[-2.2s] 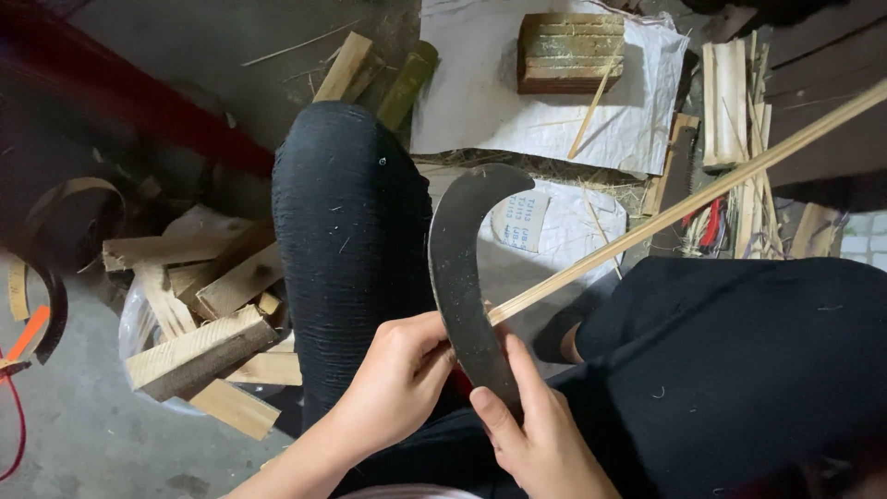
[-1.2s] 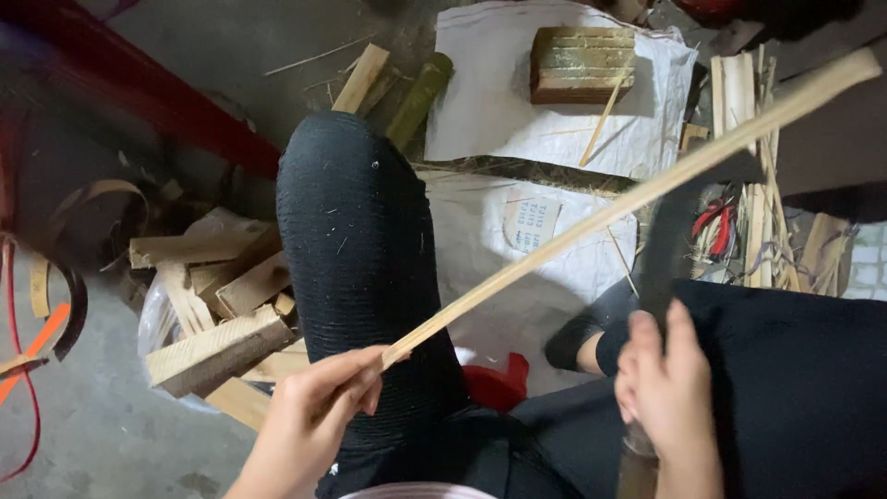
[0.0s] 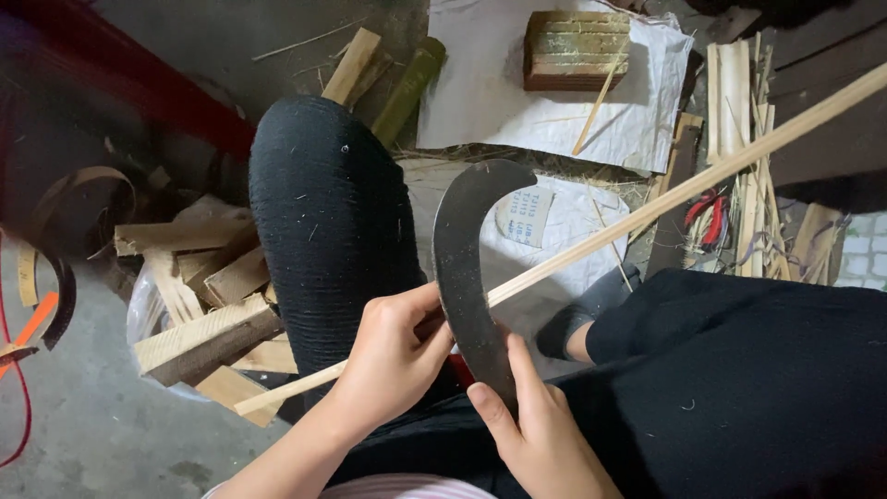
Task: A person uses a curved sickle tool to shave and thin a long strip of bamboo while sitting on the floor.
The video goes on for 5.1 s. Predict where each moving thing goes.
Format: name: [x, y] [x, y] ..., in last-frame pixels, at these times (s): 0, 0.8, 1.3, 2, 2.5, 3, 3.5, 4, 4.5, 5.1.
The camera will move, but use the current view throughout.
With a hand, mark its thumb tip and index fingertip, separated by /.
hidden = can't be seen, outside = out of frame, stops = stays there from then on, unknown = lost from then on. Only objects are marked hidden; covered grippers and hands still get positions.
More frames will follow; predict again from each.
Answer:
curved sickle knife: [466, 305] [633, 291] [462, 303] [415, 324] [538, 298] [476, 316] [453, 314] [444, 320] [460, 292] [463, 301]
long bamboo strip: [575, 252] [446, 309] [552, 239] [543, 277] [437, 341] [490, 256] [531, 262] [551, 263] [543, 235] [495, 287]
left hand: [454, 315]/[462, 330] [383, 347]/[392, 340] [446, 309]/[449, 323] [394, 333]/[408, 355] [368, 372]/[387, 365] [411, 315]/[444, 296] [436, 317]/[447, 332] [430, 317]/[435, 324] [443, 293]/[440, 302] [409, 334]/[405, 348]
right hand: [473, 382]/[493, 321] [581, 334]/[580, 309] [471, 375]/[464, 343] [433, 405]/[450, 341] [508, 347]/[525, 318] [485, 388]/[503, 329] [474, 385]/[483, 321] [472, 394]/[474, 307] [484, 359]/[489, 288] [522, 350]/[507, 327]

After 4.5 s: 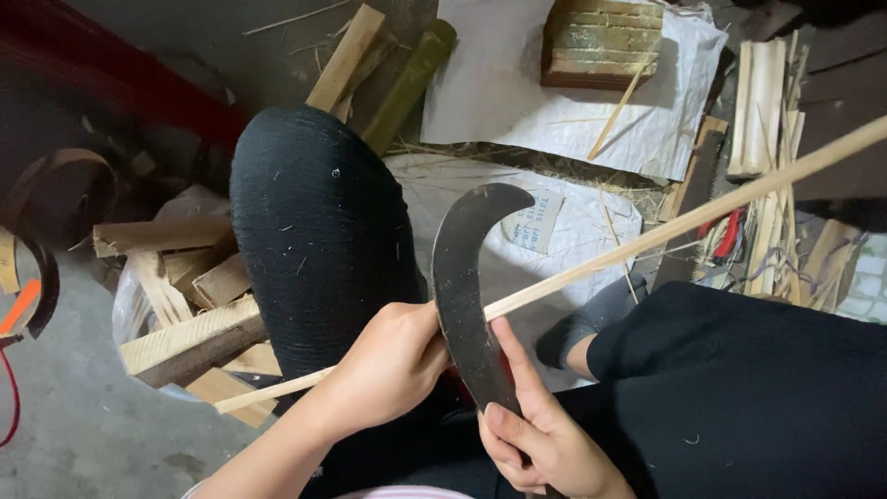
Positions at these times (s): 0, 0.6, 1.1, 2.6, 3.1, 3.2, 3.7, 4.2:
curved sickle knife: [466, 330] [468, 339] [482, 370] [464, 361] [445, 364] [519, 354] [514, 358] [563, 348]
long bamboo strip: [561, 280] [505, 334] [528, 264] [548, 339] [540, 341] [480, 361] [465, 366] [466, 358]
left hand: [448, 336]/[444, 348] [410, 383]/[405, 399] [427, 362]/[440, 351] [456, 387]/[452, 410] [428, 385]/[414, 411] [432, 388]/[440, 391] [423, 390]/[430, 388] [424, 381]/[438, 388]
right hand: [489, 411]/[497, 323] [530, 400]/[514, 367] [502, 471]/[510, 348] [485, 447]/[490, 357] [482, 454]/[499, 361] [504, 442]/[519, 357] [501, 442]/[514, 356] [538, 429]/[548, 348]

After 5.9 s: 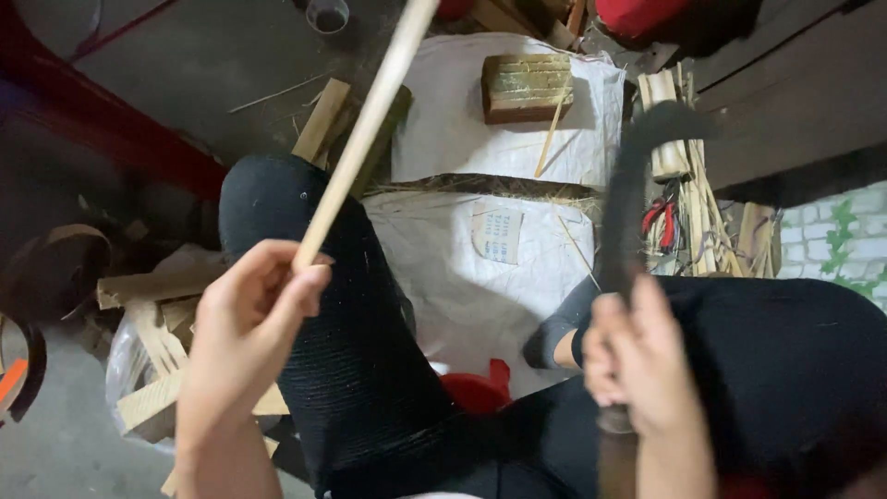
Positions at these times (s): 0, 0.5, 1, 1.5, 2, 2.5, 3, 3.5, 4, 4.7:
curved sickle knife: [617, 263] [574, 272] [574, 281] [525, 299] [539, 276] [564, 275] [462, 311] [448, 321] [512, 295] [639, 271]
long bamboo strip: [358, 146] [397, 182] [435, 217] [473, 251] [492, 266] [472, 276] [544, 267] [547, 271] [478, 298] [449, 285]
left hand: [314, 268]/[325, 269] [142, 254]/[187, 242] unknown
right hand: [608, 300]/[608, 284] [572, 297]/[569, 255] [577, 321]/[563, 278] [532, 349]/[526, 279] [539, 318]/[548, 247] [557, 320]/[570, 249] [476, 369]/[486, 300] [467, 380]/[466, 318] [510, 374]/[521, 304] [618, 312]/[625, 253]

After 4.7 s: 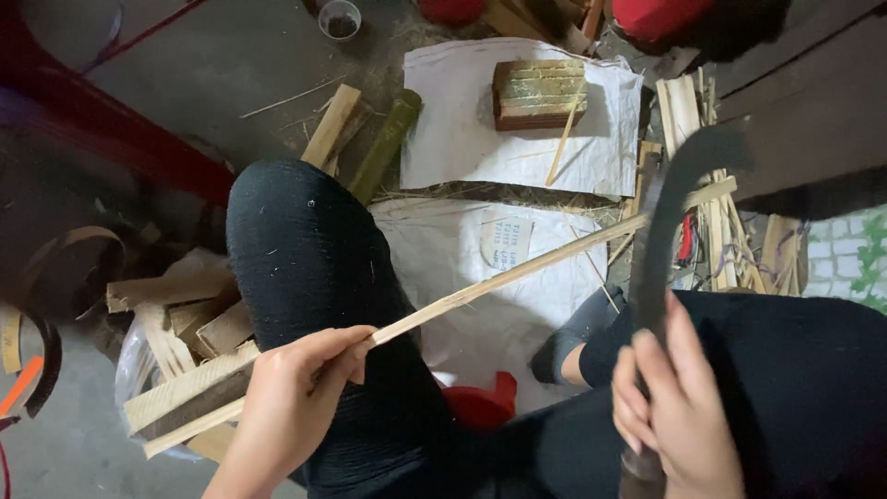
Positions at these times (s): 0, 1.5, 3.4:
curved sickle knife: [649, 291] [602, 311] [412, 344]
long bamboo strip: [450, 301] [427, 296] [559, 253]
left hand: [361, 345]/[380, 339] [459, 292]/[458, 261] [440, 335]/[446, 303]
right hand: [625, 335]/[634, 271] [561, 382]/[560, 303] unknown

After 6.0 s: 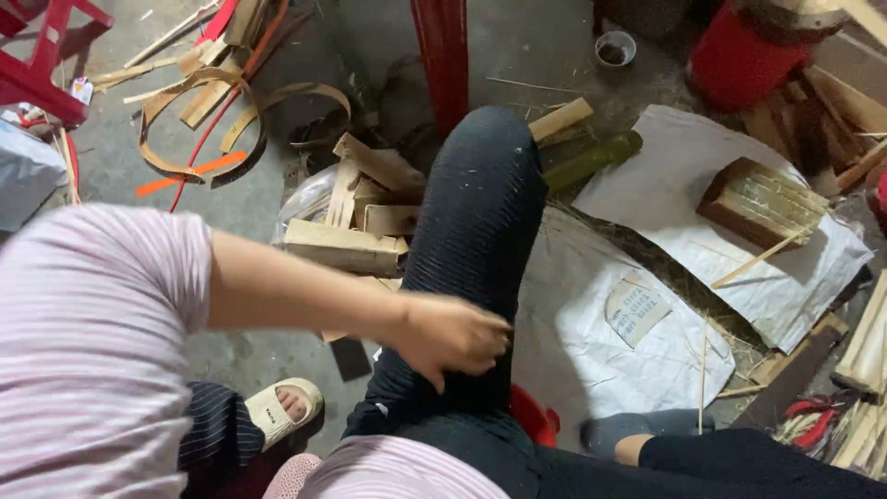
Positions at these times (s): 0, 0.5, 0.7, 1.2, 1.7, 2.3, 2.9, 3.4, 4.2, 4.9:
curved sickle knife: hidden hidden hidden outside outside [641, 290] [656, 277] [622, 297] [706, 316] outside
long bamboo strip: hidden hidden [698, 392] [788, 358] [728, 271] [696, 279] [712, 289] [797, 319] [703, 274] [589, 115]
left hand: [441, 394]/[490, 364] [473, 59]/[481, 59] [627, 427]/[584, 407] [752, 320]/[778, 284] [710, 271]/[717, 277] [659, 281]/[677, 296] [633, 283]/[614, 287] [638, 296]/[609, 300] [630, 262]/[634, 292] [549, 117]/[569, 117]

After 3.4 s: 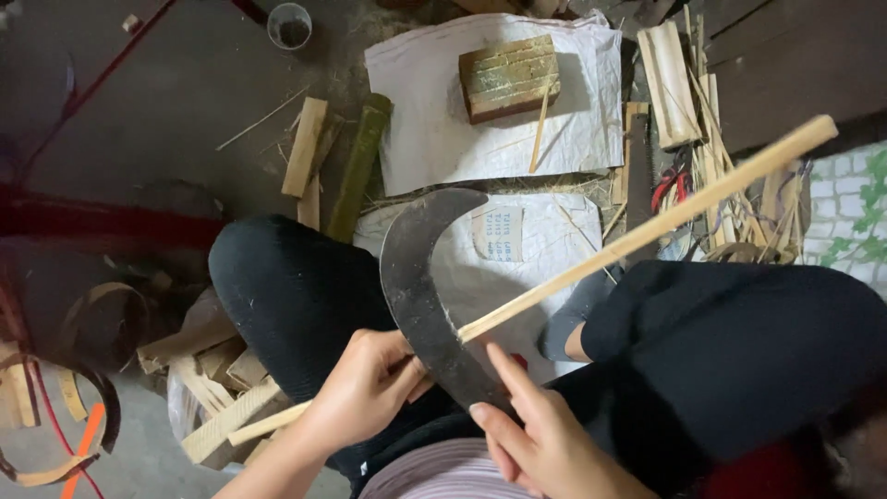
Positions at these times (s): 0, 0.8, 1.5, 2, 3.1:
curved sickle knife: [432, 340] [502, 292] [711, 253] [699, 291] [739, 292]
long bamboo strip: [534, 297] [452, 308] [270, 217] [317, 147] [412, 143]
left hand: [431, 352]/[406, 393] [396, 346]/[426, 350] [224, 285]/[249, 249] [302, 193]/[300, 175] [570, 245]/[576, 238]
right hand: [477, 410]/[481, 336] [530, 366]/[543, 301] [702, 280]/[691, 263] [674, 335]/[712, 264] [724, 357]/[750, 291]

